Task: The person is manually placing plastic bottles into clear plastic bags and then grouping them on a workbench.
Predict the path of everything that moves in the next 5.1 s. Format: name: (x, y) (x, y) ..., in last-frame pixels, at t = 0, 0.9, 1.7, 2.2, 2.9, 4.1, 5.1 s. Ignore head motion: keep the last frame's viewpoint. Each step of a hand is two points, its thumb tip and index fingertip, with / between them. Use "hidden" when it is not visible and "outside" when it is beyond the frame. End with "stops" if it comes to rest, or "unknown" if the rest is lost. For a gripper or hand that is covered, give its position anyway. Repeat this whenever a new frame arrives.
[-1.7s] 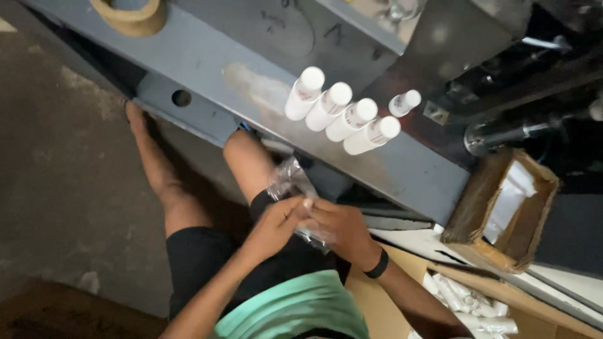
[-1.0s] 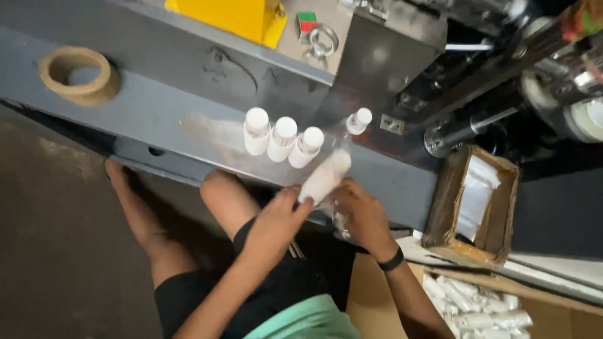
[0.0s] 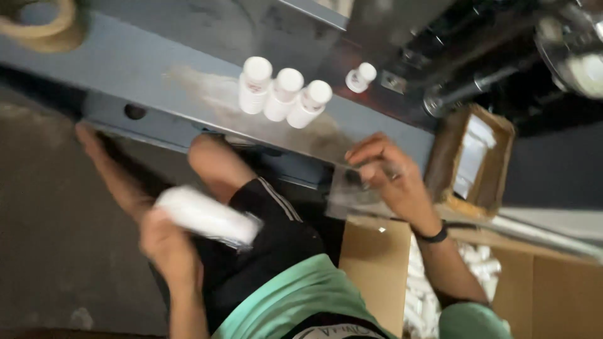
stack of white paper cups: (309, 104) (309, 104) (309, 104) (309, 104) (309, 104) (304, 129) (302, 218)
clear plastic bag: (356, 191) (288, 208) (256, 205) (255, 213) (243, 206) (307, 122) (305, 228)
left hand: (196, 213)/(209, 207) (286, 219)/(275, 205) (220, 204)/(204, 202) (253, 213)/(250, 205) (247, 211)/(237, 213) (282, 174)/(279, 154) (284, 198)/(278, 202)
right hand: (358, 172)/(353, 163) (289, 183)/(289, 179) (291, 181)/(305, 179) (245, 233)/(243, 192) (262, 233)/(263, 229) (312, 169)/(310, 160) (289, 225)/(293, 180)

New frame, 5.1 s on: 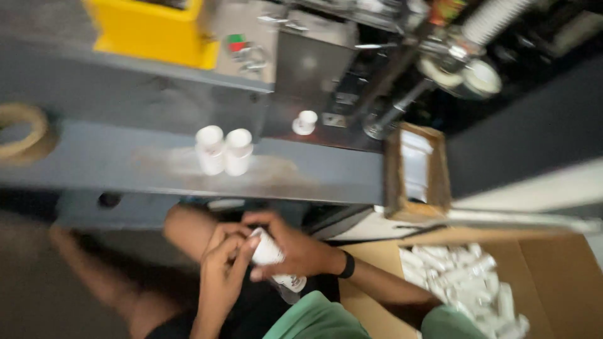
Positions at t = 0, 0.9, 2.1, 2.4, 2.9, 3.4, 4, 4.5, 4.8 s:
stack of white paper cups: (237, 152) (237, 152) (237, 152) (237, 152) (237, 152) (237, 152) (242, 199) (233, 258) (206, 271)
clear plastic bag: hidden hidden (264, 215) (243, 256) (269, 233) (208, 162) (241, 195) (232, 246) (206, 271)
left hand: (254, 244)/(250, 250) (245, 244)/(240, 236) (246, 244)/(251, 244) (246, 246)/(239, 261) (260, 264)/(263, 245) (221, 192)/(220, 171) (234, 229)/(224, 209) (237, 239)/(235, 218) (161, 266)/(166, 263)
right hand: (259, 266)/(255, 225) (403, 168)/(409, 167) (280, 182)/(291, 176) (252, 259)/(253, 244) (272, 241)/(269, 242) (232, 151)/(226, 144) (250, 229)/(251, 221) (243, 226)/(241, 217) (329, 136)/(339, 104)

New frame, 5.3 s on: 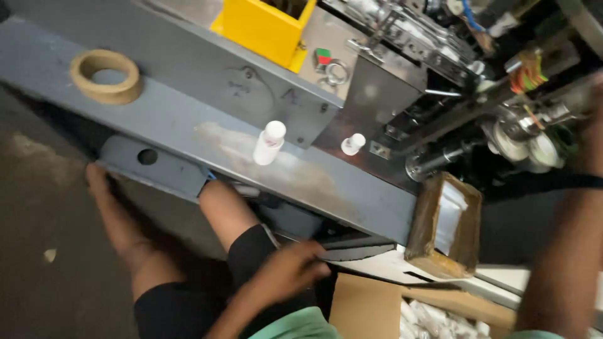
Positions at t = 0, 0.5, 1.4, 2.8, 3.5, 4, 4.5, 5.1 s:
stack of white paper cups: hidden hidden (286, 168) (290, 152) stops
stack of white paper cups: hidden hidden (315, 148) (308, 166) stops
stack of white paper cups: hidden hidden (344, 129) (370, 144) (355, 123) stops
left hand: (324, 271)/(321, 255) (281, 232)/(280, 227) (296, 178)/(271, 160) (305, 191)/(288, 177) (304, 191)/(294, 180) (303, 190)/(299, 182) (307, 193)/(301, 185) (315, 228)/(318, 222)
right hand: (541, 103)/(598, 72) (507, 108)/(517, 57) (301, 153)/(326, 112) (357, 149)/(383, 132) (351, 126)/(364, 120) (458, 206)/(462, 208) (467, 218)/(472, 221) (366, 200)/(370, 197)

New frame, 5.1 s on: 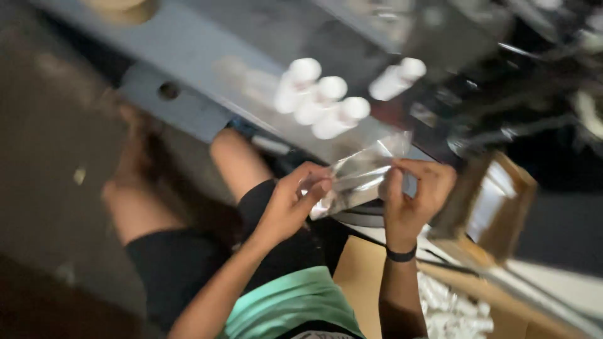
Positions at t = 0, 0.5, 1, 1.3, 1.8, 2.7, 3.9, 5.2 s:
stack of white paper cups: (341, 118) (341, 118) (341, 118) (341, 118) (341, 118) (280, 172) hidden hidden
clear plastic bag: (360, 175) (271, 181) (241, 186) (260, 184) (321, 134) (287, 163) hidden hidden
clear plastic bag: hidden hidden hidden hidden (401, 126) (329, 171) (250, 172) (268, 156)
left hand: (325, 188)/(329, 182) (258, 191)/(263, 189) (237, 208)/(235, 204) (254, 176)/(246, 179) (303, 147)/(296, 138) (282, 173)/(299, 163) (174, 158)/(189, 177) (276, 190)/(274, 192)
right hand: (390, 165)/(396, 163) (257, 186)/(275, 166) (252, 224)/(258, 194) (254, 221)/(256, 216) (339, 133)/(335, 124) (302, 162)/(301, 157) (314, 182)/(322, 179) (275, 200)/(286, 190)

